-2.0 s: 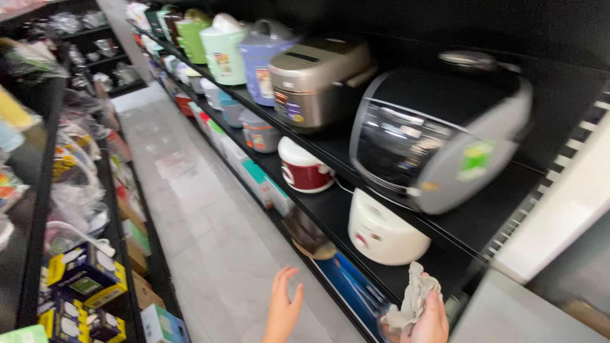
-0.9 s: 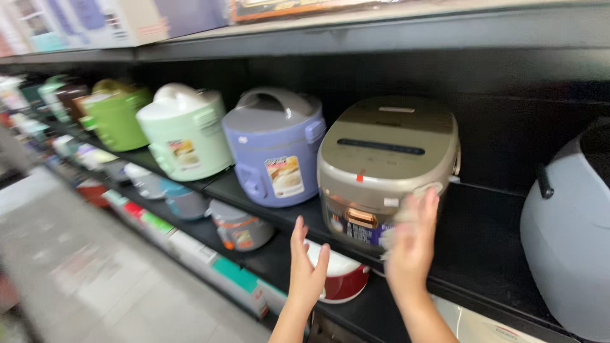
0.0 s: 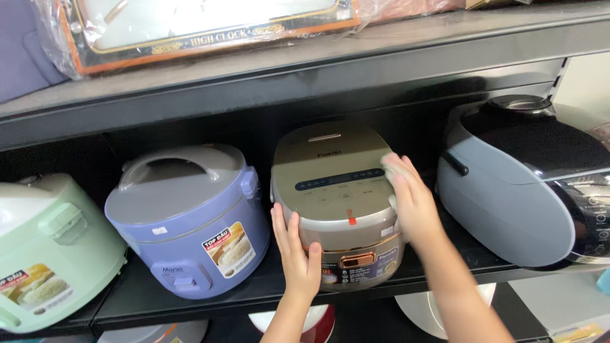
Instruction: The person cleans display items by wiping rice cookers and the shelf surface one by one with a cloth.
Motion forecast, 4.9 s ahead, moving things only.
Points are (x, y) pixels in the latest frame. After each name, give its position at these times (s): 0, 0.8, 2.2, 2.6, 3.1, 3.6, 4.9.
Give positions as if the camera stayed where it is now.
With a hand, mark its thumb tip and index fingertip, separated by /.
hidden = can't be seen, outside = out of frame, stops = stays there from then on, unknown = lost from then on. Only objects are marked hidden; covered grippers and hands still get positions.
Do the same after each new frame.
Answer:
light gray cleaning cloth: (394, 179) (343, 202) (410, 177) (401, 210) (316, 240) (365, 249) (449, 183)
champagne metallic rice cooker: (336, 205) (354, 198) (344, 195) (332, 193) (336, 188) (336, 188) (374, 181)
left hand: (317, 241)/(294, 211) (297, 245)/(305, 210) (340, 250)/(295, 210) (314, 243)/(284, 216) (268, 244)/(251, 219) (306, 244)/(278, 216) (391, 273)/(352, 218)
right hand: (396, 175)/(384, 160) (327, 206)/(311, 191) (414, 194)/(411, 174) (388, 226)/(404, 202) (299, 258)/(294, 234) (345, 266)/(346, 244) (440, 187)/(447, 165)

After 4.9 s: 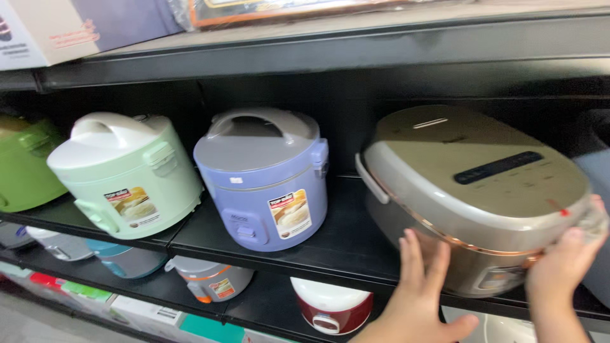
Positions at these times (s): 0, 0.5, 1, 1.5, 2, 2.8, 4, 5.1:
light gray cleaning cloth: (589, 227) (526, 217) (547, 217) (556, 220) (425, 221) (491, 186) outside hidden
champagne metallic rice cooker: (472, 200) (476, 198) (475, 195) (479, 196) (498, 209) (498, 209) (492, 215) (421, 215)
left hand: (467, 318)/(430, 238) (385, 209)/(381, 183) (388, 201)/(393, 197) (423, 257)/(417, 218) (379, 245)/(373, 219) (398, 240)/(402, 226) (584, 297)/(549, 230) (434, 287)/(382, 211)
right hand: (572, 229)/(592, 202) (487, 236)/(503, 208) (515, 229)/(528, 213) (525, 243)/(544, 213) (402, 229)/(399, 197) (435, 185)/(444, 161) (608, 284)/outside (516, 230)/(477, 223)

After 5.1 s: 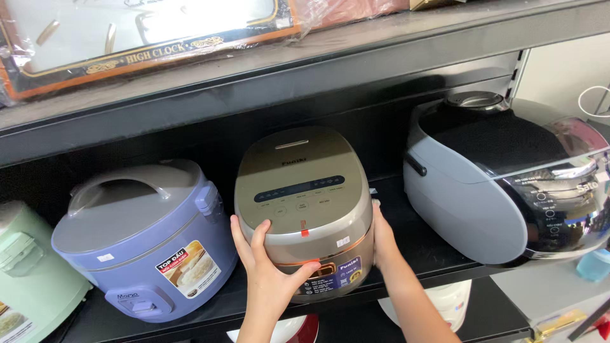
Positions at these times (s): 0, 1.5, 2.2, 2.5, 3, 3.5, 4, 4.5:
light gray cleaning cloth: hidden (331, 263) (211, 238) (170, 225) (147, 216) (245, 260) (139, 241) (162, 291)
lavender rice cooker with gray lid: (148, 243) (148, 243) (162, 239) (180, 237) (142, 240) (145, 243) (123, 241) (123, 241)
left hand: (320, 266)/(264, 217) (223, 273)/(190, 252) (176, 280)/(117, 237) (176, 293)/(121, 239) (85, 260)/(81, 218) (150, 263)/(125, 229) (31, 271)/(82, 222) (61, 261)/(92, 227)
right hand: (375, 202)/(353, 205) (317, 254)/(317, 242) (205, 243)/(217, 211) (126, 244)/(133, 215) (121, 235)/(124, 216) (236, 270)/(256, 244) (134, 260)/(119, 237) (165, 308)/(157, 293)

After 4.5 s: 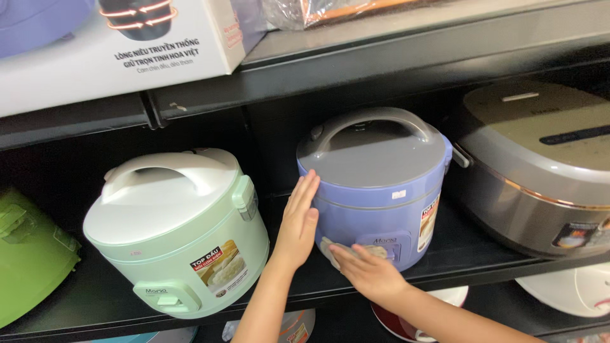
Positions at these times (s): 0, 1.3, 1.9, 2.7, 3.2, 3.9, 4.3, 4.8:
light gray cleaning cloth: (345, 252) (326, 235) (408, 158) (439, 181) (389, 267) (368, 255) (365, 268) (418, 239)
left hand: (315, 206)/(316, 176) (289, 206)/(300, 181) (347, 193)/(348, 168) (346, 204)/(327, 164) (345, 196)/(337, 170) (336, 190)/(337, 173) stops
right hand: (351, 268)/(341, 253) (334, 262)/(320, 239) (412, 160)/(405, 147) (428, 198)/(435, 172) (382, 270)/(411, 257) (341, 262)/(337, 246) (365, 288)/(349, 270) (416, 258)/(409, 238)

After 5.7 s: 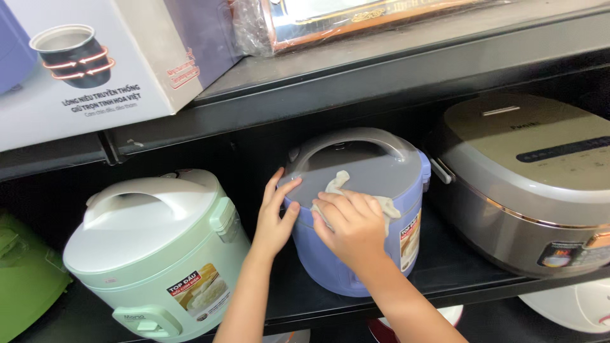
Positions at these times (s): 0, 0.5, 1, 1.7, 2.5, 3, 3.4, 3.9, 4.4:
light gray cleaning cloth: (355, 198) (390, 170) (345, 282) (333, 269) (418, 193) (358, 225) (341, 281) (347, 202) (396, 183)
lavender rice cooker with gray lid: (357, 212) (348, 215) (351, 214) (353, 208) (347, 214) (341, 212) (343, 208) (345, 213) (348, 213)
left hand: (302, 204)/(300, 182) (327, 259)/(322, 222) (304, 216)/(292, 186) (287, 204)/(292, 182) (315, 218)/(325, 198) (313, 213)/(319, 189) (244, 200)/(246, 166) (266, 186)/(288, 174) (303, 218)/(309, 198)
right hand: (316, 213)/(317, 201) (401, 173)/(387, 175) (336, 297)/(330, 288) (333, 289)/(317, 272) (406, 206)/(418, 175) (342, 246)/(345, 220) (343, 303)/(323, 288) (324, 224)/(317, 202) (401, 204)/(386, 186)

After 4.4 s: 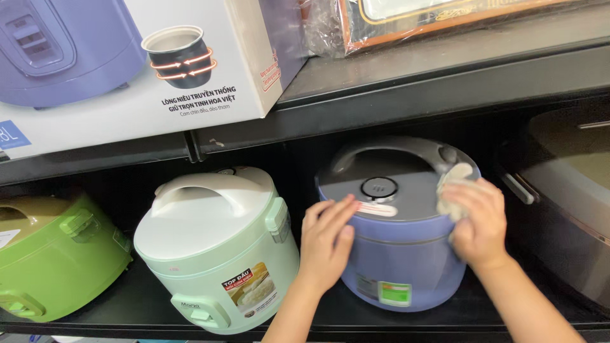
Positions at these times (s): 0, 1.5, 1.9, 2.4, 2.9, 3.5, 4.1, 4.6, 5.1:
light gray cleaning cloth: (455, 192) (392, 256) (343, 238) (435, 242) (445, 185) (426, 206) (427, 213) (467, 189) (456, 211)
lavender rice cooker with gray lid: (397, 224) (387, 221) (387, 221) (387, 221) (395, 220) (398, 224) (388, 229) (398, 229) (426, 229)
left hand: (346, 223)/(352, 202) (319, 230)/(335, 184) (293, 223)/(313, 180) (398, 226)/(377, 181) (412, 232)/(398, 199) (367, 213)/(370, 205) (306, 196)/(342, 204) (437, 257)/(406, 210) (366, 216)/(362, 192)
right hand: (458, 217)/(442, 195) (391, 279)/(378, 263) (331, 249)/(325, 224) (417, 270)/(401, 248) (459, 191)/(443, 183) (422, 211)/(423, 206) (428, 214)/(422, 211) (468, 168)/(455, 164) (464, 217)/(459, 205)

